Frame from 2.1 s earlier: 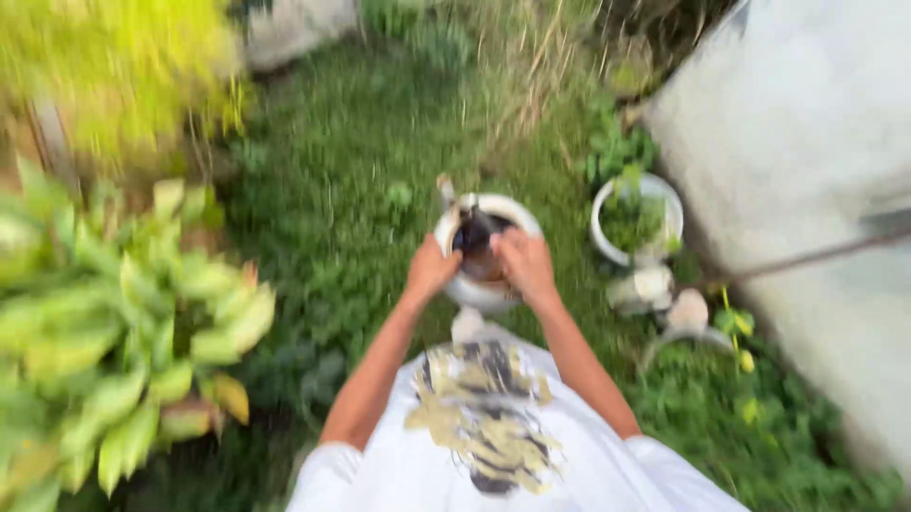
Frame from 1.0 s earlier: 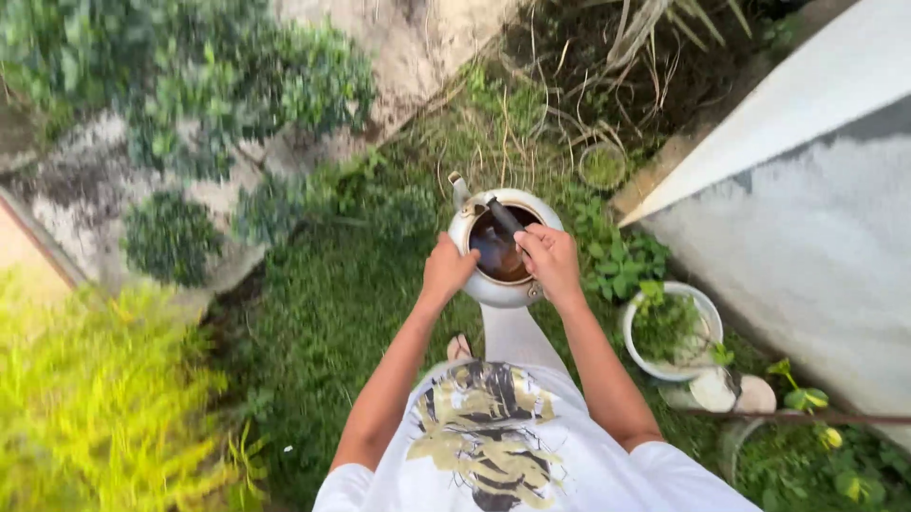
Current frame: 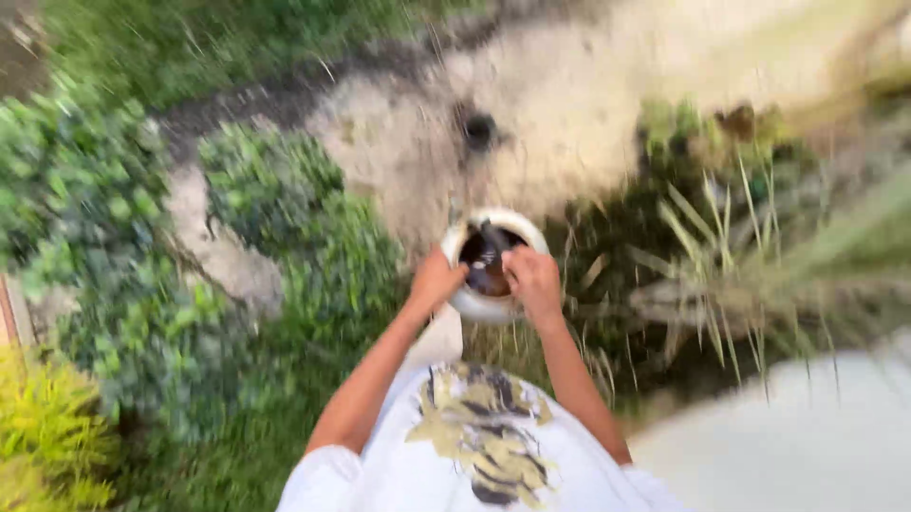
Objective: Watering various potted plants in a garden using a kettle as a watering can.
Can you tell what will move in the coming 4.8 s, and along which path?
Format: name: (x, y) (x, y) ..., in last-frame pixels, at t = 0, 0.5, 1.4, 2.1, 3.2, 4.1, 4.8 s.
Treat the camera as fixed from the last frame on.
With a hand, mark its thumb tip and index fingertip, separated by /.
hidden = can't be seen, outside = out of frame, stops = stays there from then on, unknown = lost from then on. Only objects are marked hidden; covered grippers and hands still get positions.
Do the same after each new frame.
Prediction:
metal kettle with black handle: (492, 263) (468, 124) outside outside outside outside outside
left hand: (464, 268)/(445, 254) (446, 140)/(418, 139) outside outside outside outside outside
right hand: (509, 258)/(512, 277) (480, 87)/(483, 105) outside outside outside outside outside

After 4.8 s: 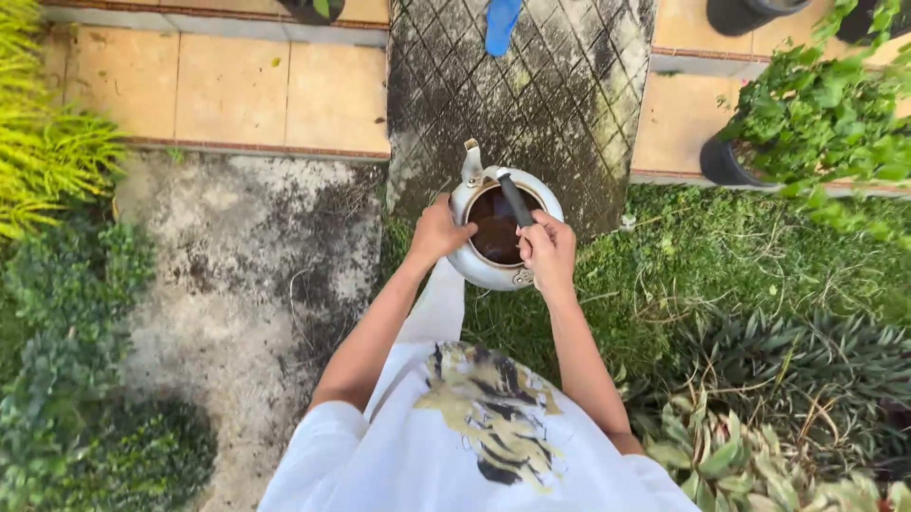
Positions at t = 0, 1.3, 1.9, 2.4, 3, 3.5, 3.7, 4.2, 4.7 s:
metal kettle with black handle: (501, 228) (627, 16) (822, 32) outside outside outside outside outside outside
left hand: (474, 229)/(455, 204) (585, 31)/outside (772, 35)/(775, 3) (869, 90)/(862, 65) (874, 148)/(857, 123) outside outside/(908, 186) (909, 202)/(907, 197) outside
right hand: (528, 229)/(524, 238) outside/(653, 10) (867, 13)/(845, 34) outside outside outside outside outside outside

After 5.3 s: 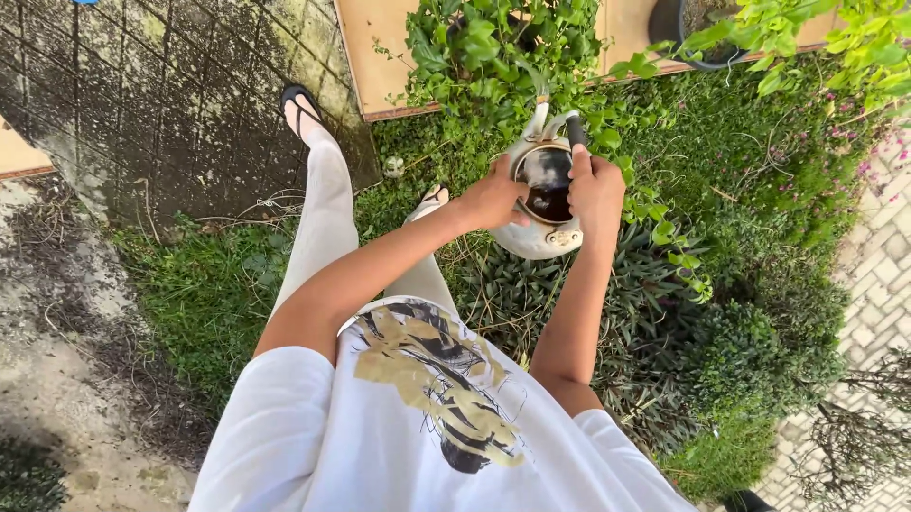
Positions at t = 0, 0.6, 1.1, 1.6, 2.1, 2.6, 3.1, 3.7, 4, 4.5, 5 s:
metal kettle with black handle: (545, 191) (544, 202) (559, 212) (547, 211) (538, 195) (536, 191) (559, 198) (570, 191) (568, 180) (560, 172) (553, 173)
left hand: (524, 229)/(527, 201) (525, 242)/(519, 217) (538, 248)/(536, 223) (526, 249)/(523, 223) (520, 232)/(513, 209) (519, 233)/(513, 209) (538, 236)/(534, 213) (546, 226)/(545, 201) (543, 214)/(544, 189) (544, 204)/(535, 183) (537, 206)/(529, 185)
right hand: (580, 146)/(572, 174) (573, 162)/(567, 190) (594, 174)/(586, 203) (577, 173)/(569, 199) (557, 148)/(557, 179) (555, 149)/(555, 177) (587, 155)/(581, 183) (608, 145)/(599, 174) (607, 130)/(599, 162) (600, 116)/(591, 150) (591, 120)/(583, 152)

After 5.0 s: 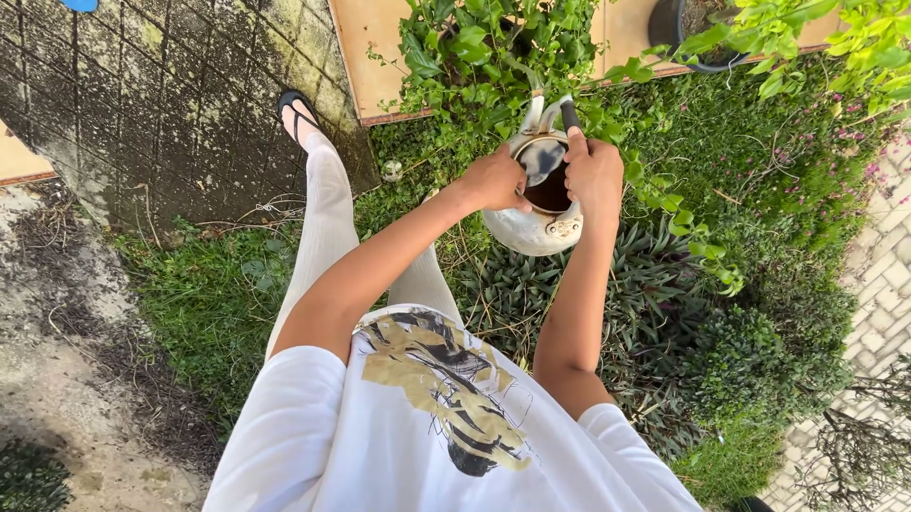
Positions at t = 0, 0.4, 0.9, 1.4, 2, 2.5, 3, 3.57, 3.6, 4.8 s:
metal kettle with black handle: (539, 182) (542, 186) (548, 170) (498, 110) outside outside outside outside outside outside
left hand: (525, 215)/(517, 193) (525, 219)/(521, 197) (516, 207)/(523, 184) (464, 159)/(468, 127) (315, 17)/outside outside outside outside outside outside
right hand: (575, 129)/(568, 162) (578, 133)/(572, 166) (594, 148)/(581, 177) (543, 96)/(532, 125) outside outside outside outside outside outside

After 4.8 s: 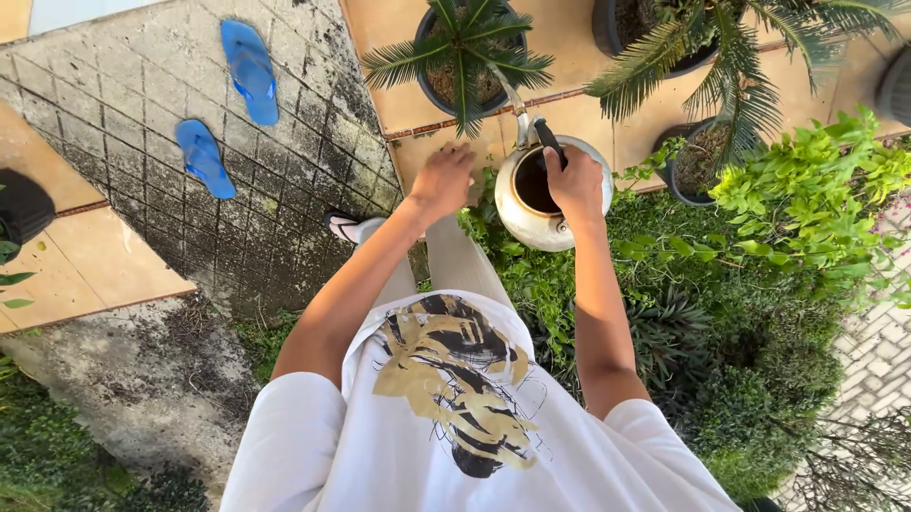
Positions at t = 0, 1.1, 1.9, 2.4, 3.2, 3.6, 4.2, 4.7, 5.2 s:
metal kettle with black handle: (551, 189) (570, 214) (574, 214) (568, 212) (574, 200) (574, 183) (572, 170) (573, 168) (562, 161)
left hand: (466, 182)/(470, 156) (457, 182)/(461, 154) (458, 181)/(459, 152) (447, 184)/(446, 156) (445, 171)/(441, 138) (444, 167)/(438, 134) (435, 164)/(429, 131) stops
right hand: (548, 147)/(556, 161) (563, 178)/(572, 183) (568, 176)/(577, 183) (557, 172)/(568, 180) (569, 153)/(579, 166) (575, 132)/(583, 147) (577, 113)/(588, 125) (578, 109)/(589, 124) (556, 107)/(570, 119)

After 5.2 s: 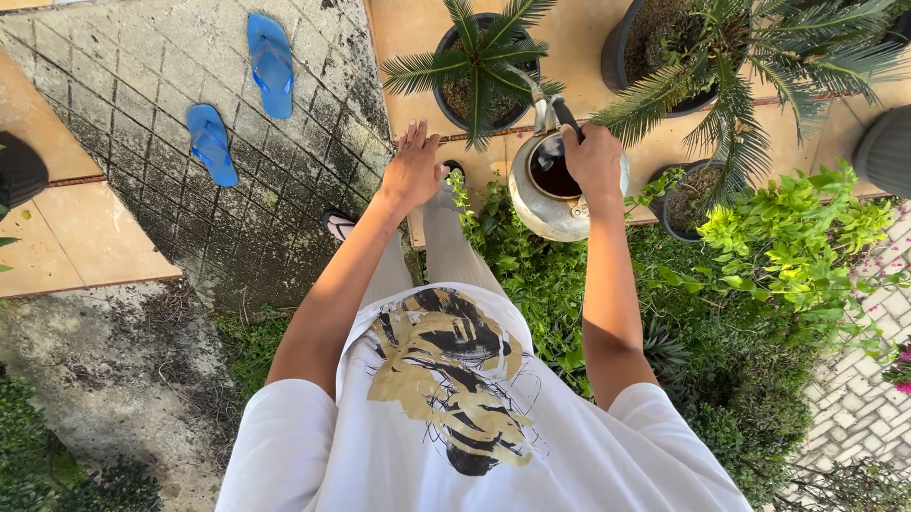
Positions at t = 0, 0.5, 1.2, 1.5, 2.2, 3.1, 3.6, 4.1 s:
metal kettle with black handle: (565, 178) (550, 179) (554, 189) (569, 200) (588, 208) (710, 219) (778, 173) (841, 165)
left hand: (439, 167)/(433, 135) (428, 167)/(421, 135) (432, 168)/(424, 137) (440, 168)/(435, 136) (466, 153)/(471, 117) (513, 72)/(526, 20) (641, 54)/(660, 11) (710, 91)/(723, 51)
right hand: (565, 126)/(576, 139) (540, 131)/(554, 147) (545, 140)/(558, 152) (562, 153)/(573, 170) (621, 196)/(623, 203) (791, 212)/(791, 219) (840, 129)/(846, 136) (862, 99)/(867, 107)

